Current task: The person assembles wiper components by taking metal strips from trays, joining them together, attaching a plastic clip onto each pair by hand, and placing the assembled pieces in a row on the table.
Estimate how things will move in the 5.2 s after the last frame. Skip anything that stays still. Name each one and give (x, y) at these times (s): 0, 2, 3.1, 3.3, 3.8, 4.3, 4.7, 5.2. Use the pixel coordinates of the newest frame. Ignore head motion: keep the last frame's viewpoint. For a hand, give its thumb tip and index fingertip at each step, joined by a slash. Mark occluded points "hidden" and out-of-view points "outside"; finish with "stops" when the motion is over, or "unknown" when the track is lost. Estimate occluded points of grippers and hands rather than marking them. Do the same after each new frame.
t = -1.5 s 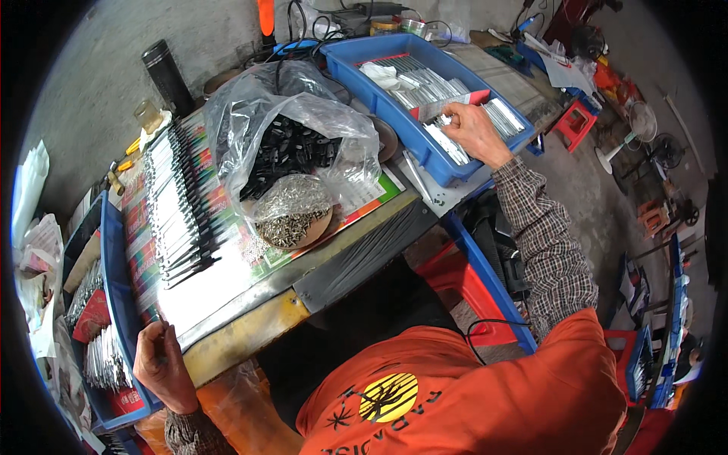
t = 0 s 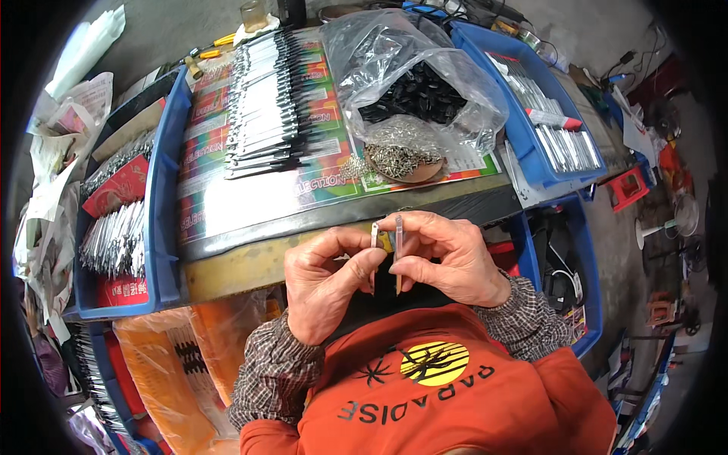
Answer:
silver metal strip: (373, 253) hidden (390, 258) (391, 243) (368, 246) (353, 236) (358, 238) (370, 252)
silver metal strip: (398, 253) (389, 258) (394, 259) (394, 246) (372, 248) (356, 238) (361, 241) (374, 254)
black plastic clip: hidden hidden hidden hidden hidden hidden (429, 107) (438, 193)
right hand: (395, 264)/(379, 220) (387, 268)/(373, 226) (398, 261)/(389, 250) (398, 247)/(391, 233) (435, 144)/(433, 133) (429, 108)/(417, 100) (431, 114)/(428, 101) (438, 197)/(418, 186)

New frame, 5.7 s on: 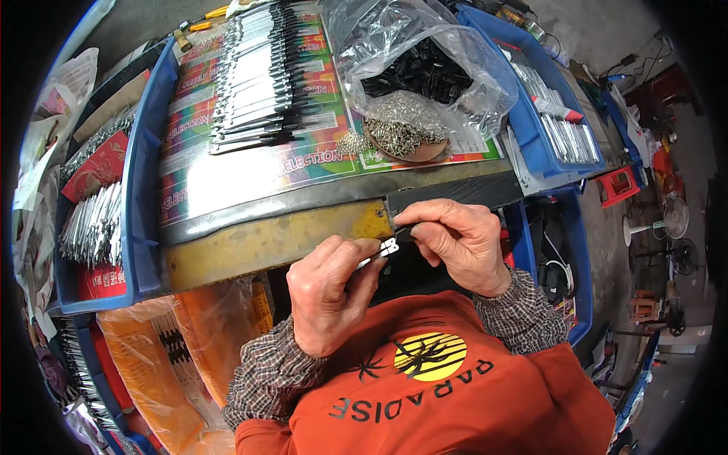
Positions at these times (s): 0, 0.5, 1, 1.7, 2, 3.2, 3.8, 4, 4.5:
silver metal strip: (375, 253) (378, 258) (385, 268) (388, 278) (389, 284) (382, 259) (357, 242) stops
silver metal strip: (379, 255) (382, 260) (388, 271) (390, 281) (391, 286) (384, 261) (359, 245) stops
black plastic clip: (405, 232) (396, 247) (397, 264) (402, 272) (402, 278) (396, 252) (371, 236) stops
left hand: (374, 262)/(374, 249) (378, 266)/(379, 252) (386, 275)/(386, 263) (386, 284)/(385, 274) (386, 291)/(386, 279) (376, 266)/(377, 254) (353, 247)/(353, 238) (355, 247)/(353, 238) (355, 252)/(354, 244)
right hand: (410, 233)/(398, 218) (402, 233)/(395, 233) (400, 254)/(396, 254) (403, 281)/(398, 264) (405, 282)/(401, 267) (424, 232)/(423, 212) (417, 171)/(417, 148) (417, 170)/(417, 150) (418, 163)/(422, 157)

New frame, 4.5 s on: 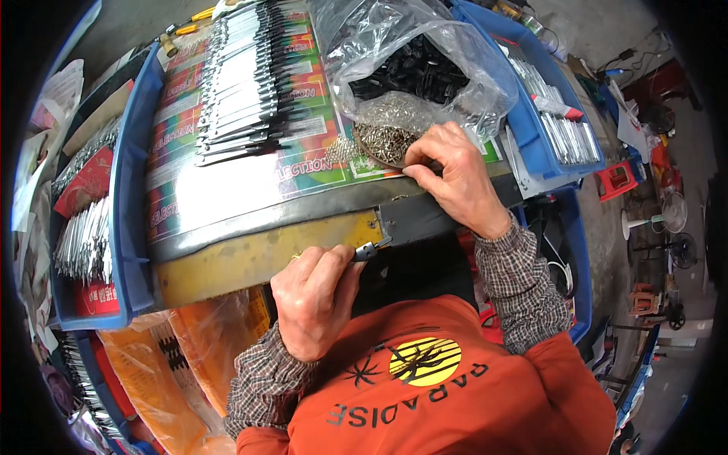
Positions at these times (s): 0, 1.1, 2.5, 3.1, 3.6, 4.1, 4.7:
left hand: (348, 263)/(347, 256) (365, 276)/(362, 265) (343, 262)/(342, 249) (347, 264)/(343, 249) (344, 261)/(343, 251) (344, 262)/(343, 253) (354, 266)/(348, 255)
right hand: (413, 168)/(417, 162) (382, 259)/(387, 249) (415, 172)/(418, 154) (425, 169)/(422, 160) (424, 168)/(426, 162) (426, 168)/(425, 159) (391, 232)/(399, 223)

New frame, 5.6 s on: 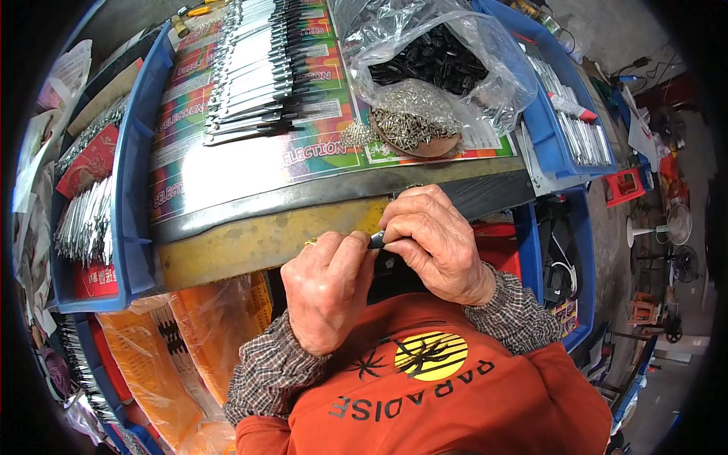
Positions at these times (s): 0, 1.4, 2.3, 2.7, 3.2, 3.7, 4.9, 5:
silver metal strip: hidden hidden hidden hidden hidden hidden (269, 151) (255, 134)
silver metal strip: hidden hidden hidden hidden hidden hidden (271, 153) (258, 137)
black plastic clip: (377, 240) (378, 233) (382, 233) (393, 231) (395, 231) (399, 230) (289, 139) (277, 128)
left hand: (366, 255)/(364, 242) (366, 247)/(366, 234) (371, 247)/(372, 234) (374, 249)/(375, 235) (371, 250)/(377, 235) (378, 249)/(383, 234) (277, 156)/(273, 141) (257, 138)/(257, 121)
right hand: (385, 248)/(395, 234) (384, 238)/(395, 226) (389, 235)/(398, 227) (395, 235)/(399, 219) (393, 234)/(392, 226) (395, 232)/(394, 224) (418, 189)/(418, 189) (417, 191)/(417, 191)

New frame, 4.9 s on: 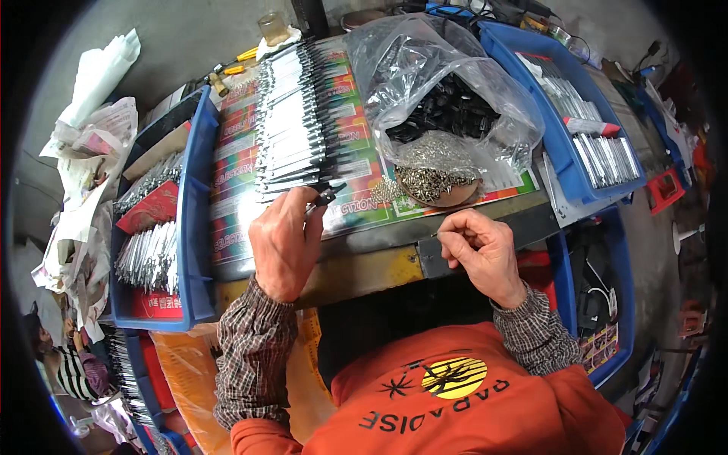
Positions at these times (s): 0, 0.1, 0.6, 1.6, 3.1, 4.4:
silver metal strip: (309, 207) (297, 193) hidden hidden hidden hidden
silver metal strip: (312, 209) (299, 195) hidden hidden hidden hidden
left hand: (317, 211)/(312, 200) (298, 195)/(297, 182) (287, 131)/(287, 122) (286, 74)/(286, 69) (285, 54)/(290, 49) (177, 149)/(178, 146)
right hand: (441, 234)/(442, 234) (440, 235)/(441, 235) (440, 242)/(442, 240) (437, 265)/(443, 251) (435, 278)/(439, 258) (443, 253)/(447, 246)

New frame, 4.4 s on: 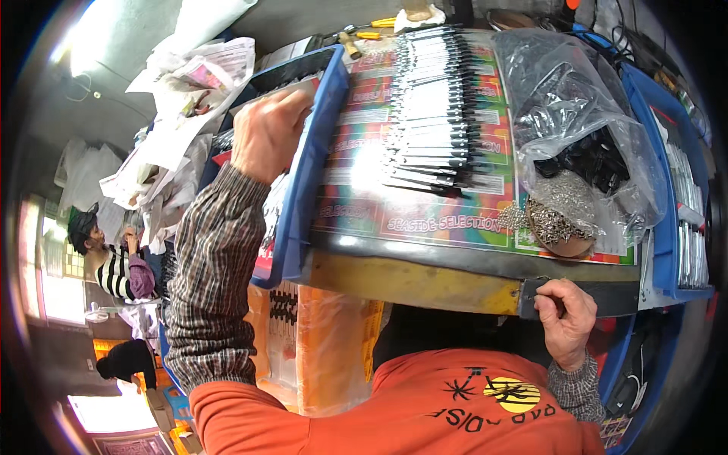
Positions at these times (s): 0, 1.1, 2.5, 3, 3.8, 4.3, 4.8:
silver metal strip: hidden (257, 167) (356, 196) (467, 250) (508, 312) stops
silver metal strip: hidden hidden (683, 234) (661, 279) (514, 317) stops
left hand: (305, 106)/(306, 102) (246, 178)/(242, 173) (359, 214)/(359, 201) (466, 268)/(471, 253) (504, 317)/(511, 308) stops
right hand: (537, 295)/(543, 291) (598, 292)/(605, 288) (679, 248)/(682, 242) (653, 281)/(649, 274) (506, 324)/(512, 286) stops

